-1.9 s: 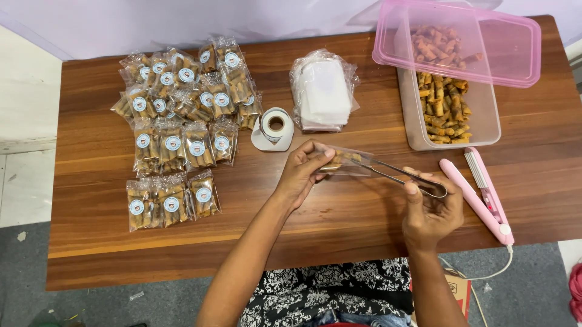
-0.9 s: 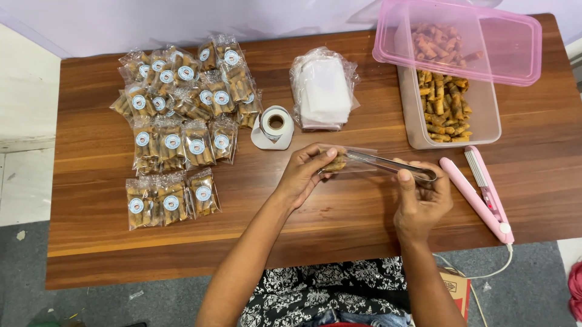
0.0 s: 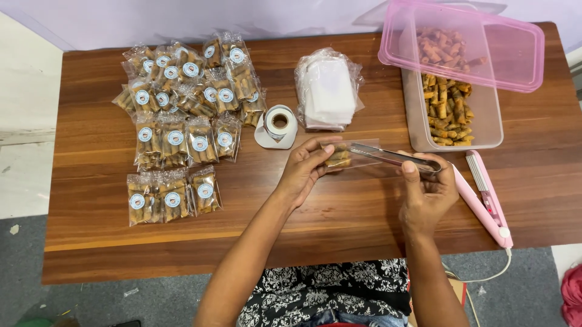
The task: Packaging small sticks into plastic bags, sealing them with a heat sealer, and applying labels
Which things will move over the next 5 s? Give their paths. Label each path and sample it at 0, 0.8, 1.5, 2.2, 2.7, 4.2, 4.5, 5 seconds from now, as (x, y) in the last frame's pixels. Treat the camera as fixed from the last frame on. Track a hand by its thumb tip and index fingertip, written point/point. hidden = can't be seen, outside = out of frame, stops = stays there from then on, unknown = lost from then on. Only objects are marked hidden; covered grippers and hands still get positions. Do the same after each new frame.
metal tongs: (397, 157) (392, 150) (419, 157) (549, 114) (540, 117) (514, 98) (502, 96) (492, 94)
small clear plastic bag of snack sticks: (346, 156) (344, 153) (342, 151) (405, 144) (402, 152) stops
left hand: (334, 147)/(340, 136) (331, 147)/(335, 138) (326, 143)/(329, 139) (394, 136)/(396, 133) (390, 140)/(396, 135) stops
right hand: (408, 161)/(423, 156) (403, 153)/(418, 147) (439, 162)/(447, 156) (563, 112)/(578, 123) (540, 113)/(561, 119) (502, 100)/(526, 101) (482, 96)/(509, 93) (493, 98)/(515, 99)

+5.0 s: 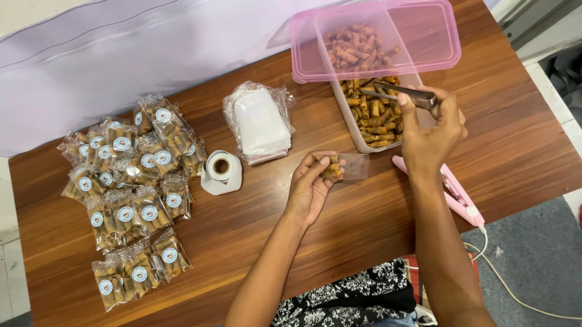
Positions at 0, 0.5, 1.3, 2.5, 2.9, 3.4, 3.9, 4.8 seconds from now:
metal tongs: (400, 94) (382, 79) (414, 120) (459, 153) (412, 170) (365, 172) (355, 174) (362, 181)
small clear plastic bag of snack sticks: (342, 168) (340, 168) (338, 168) (347, 160) (308, 178) (288, 184) (284, 181) (284, 187)
small bunch of fried snack sticks: hidden hidden (373, 114) (403, 140) (357, 157) (316, 159) (312, 158) (299, 179)
left hand: (326, 160)/(333, 151) (325, 161)/(332, 152) (325, 162)/(329, 157) (335, 160)/(334, 154) (290, 182)/(294, 175) (269, 190)/(273, 177) (268, 191)/(269, 177) (267, 196)/(270, 182)
right hand: (402, 97)/(422, 93) (391, 74)/(407, 73) (421, 118)/(441, 116) (483, 153)/(488, 156) (437, 173)/(433, 178) (384, 175)/(392, 171) (376, 179)/(382, 175) (381, 184)/(390, 182)

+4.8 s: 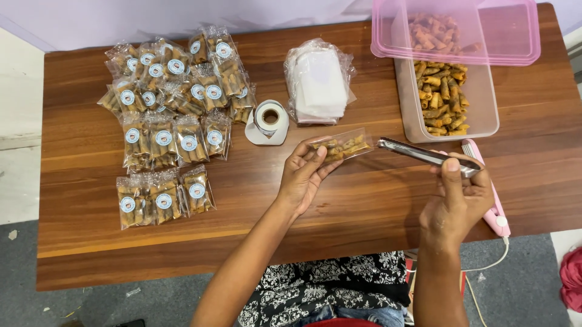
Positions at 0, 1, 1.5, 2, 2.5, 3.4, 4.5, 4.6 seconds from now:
metal tongs: (428, 157) (411, 157) (410, 150) (425, 139) (417, 148) (415, 155) stops
small clear plastic bag of snack sticks: (343, 147) (343, 153) (347, 167) (342, 153) (339, 151) stops
small bunch of fried snack sticks: (356, 144) (355, 152) (360, 170) (354, 150) stops
left hand: (324, 152)/(328, 140) (329, 160)/(330, 145) (333, 160)/(339, 153) (324, 154)/(324, 145) stops
right hand: (452, 162)/(458, 164) (428, 153)/(438, 153) (420, 142)/(430, 131) (447, 133)/(454, 130) (439, 144)/(445, 140) (437, 160)/(447, 155) (438, 156)/(446, 155) (443, 158)/(451, 154)

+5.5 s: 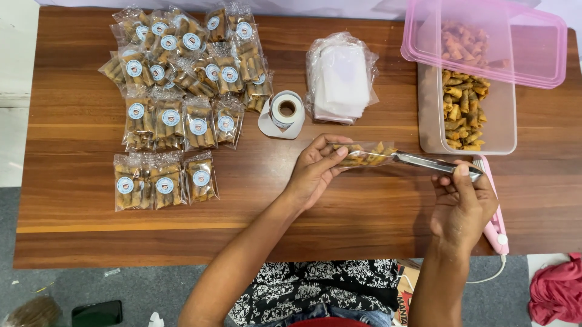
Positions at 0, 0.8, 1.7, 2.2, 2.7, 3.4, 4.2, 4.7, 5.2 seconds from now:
metal tongs: (436, 164) (428, 156) (425, 160) (418, 159) (417, 159) (403, 156) (396, 155) stops
small clear plastic bag of snack sticks: (364, 155) (354, 160) (356, 162) (353, 163) (345, 160) (338, 157) (340, 160) (343, 162) (345, 161)
small bunch of fried snack sticks: (380, 153) (365, 160) (363, 162) (360, 162) (347, 161) hidden hidden hidden hidden
left hand: (345, 152)/(347, 143) (357, 165)/(353, 148) (358, 169)/(354, 151) (359, 172)/(355, 152) (352, 160)/(349, 146) (346, 149)/(344, 139) (353, 155)/(347, 142) (354, 156)/(351, 144) (345, 155)/(347, 144)
right hand: (462, 166)/(457, 165) (451, 151)/(461, 148) (448, 156)/(454, 155) (441, 156)/(448, 154) (441, 156)/(448, 155) (421, 152)/(429, 148) (417, 148)/(425, 143) (417, 144)/(421, 142) (414, 144)/(423, 141)

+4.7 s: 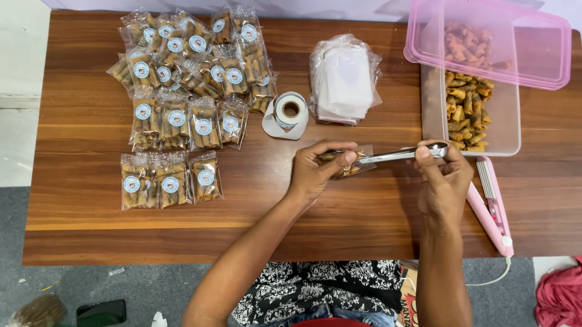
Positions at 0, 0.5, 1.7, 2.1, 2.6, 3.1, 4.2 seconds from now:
metal tongs: (400, 154) (401, 152) (411, 143) (437, 144) (543, 140) (519, 135) (497, 137)
small clear plastic bag of snack sticks: (346, 162) (348, 160) (339, 155) (346, 159) (383, 168) (427, 171) (357, 188)
left hand: (357, 156)/(354, 144) (348, 155)/(350, 144) (345, 150)/(341, 139) (349, 151)/(348, 140) (388, 160)/(383, 146) (432, 160)/(426, 149) (362, 172)/(359, 164)
right hand: (419, 144)/(424, 142) (417, 144)/(425, 142) (430, 135)/(439, 132) (466, 148)/(471, 141) (562, 144)/outside (526, 147)/(565, 152) (372, 176)/(374, 172)

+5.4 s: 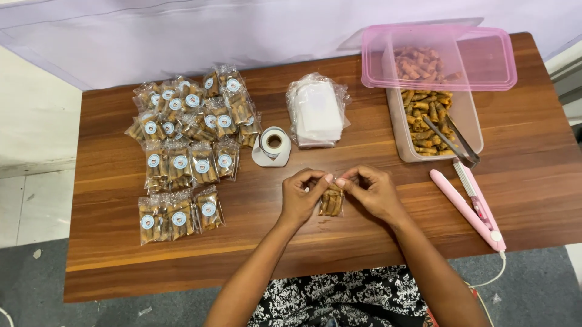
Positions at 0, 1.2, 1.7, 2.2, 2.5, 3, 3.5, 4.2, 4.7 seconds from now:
right hand: (338, 181)/(340, 178) (335, 179)/(337, 174) (335, 180)/(338, 177) (338, 182)/(340, 175) (337, 179)/(340, 176) (337, 179)/(339, 174) (351, 183)/(352, 171) (341, 182)/(342, 180) (344, 184)/(345, 178)

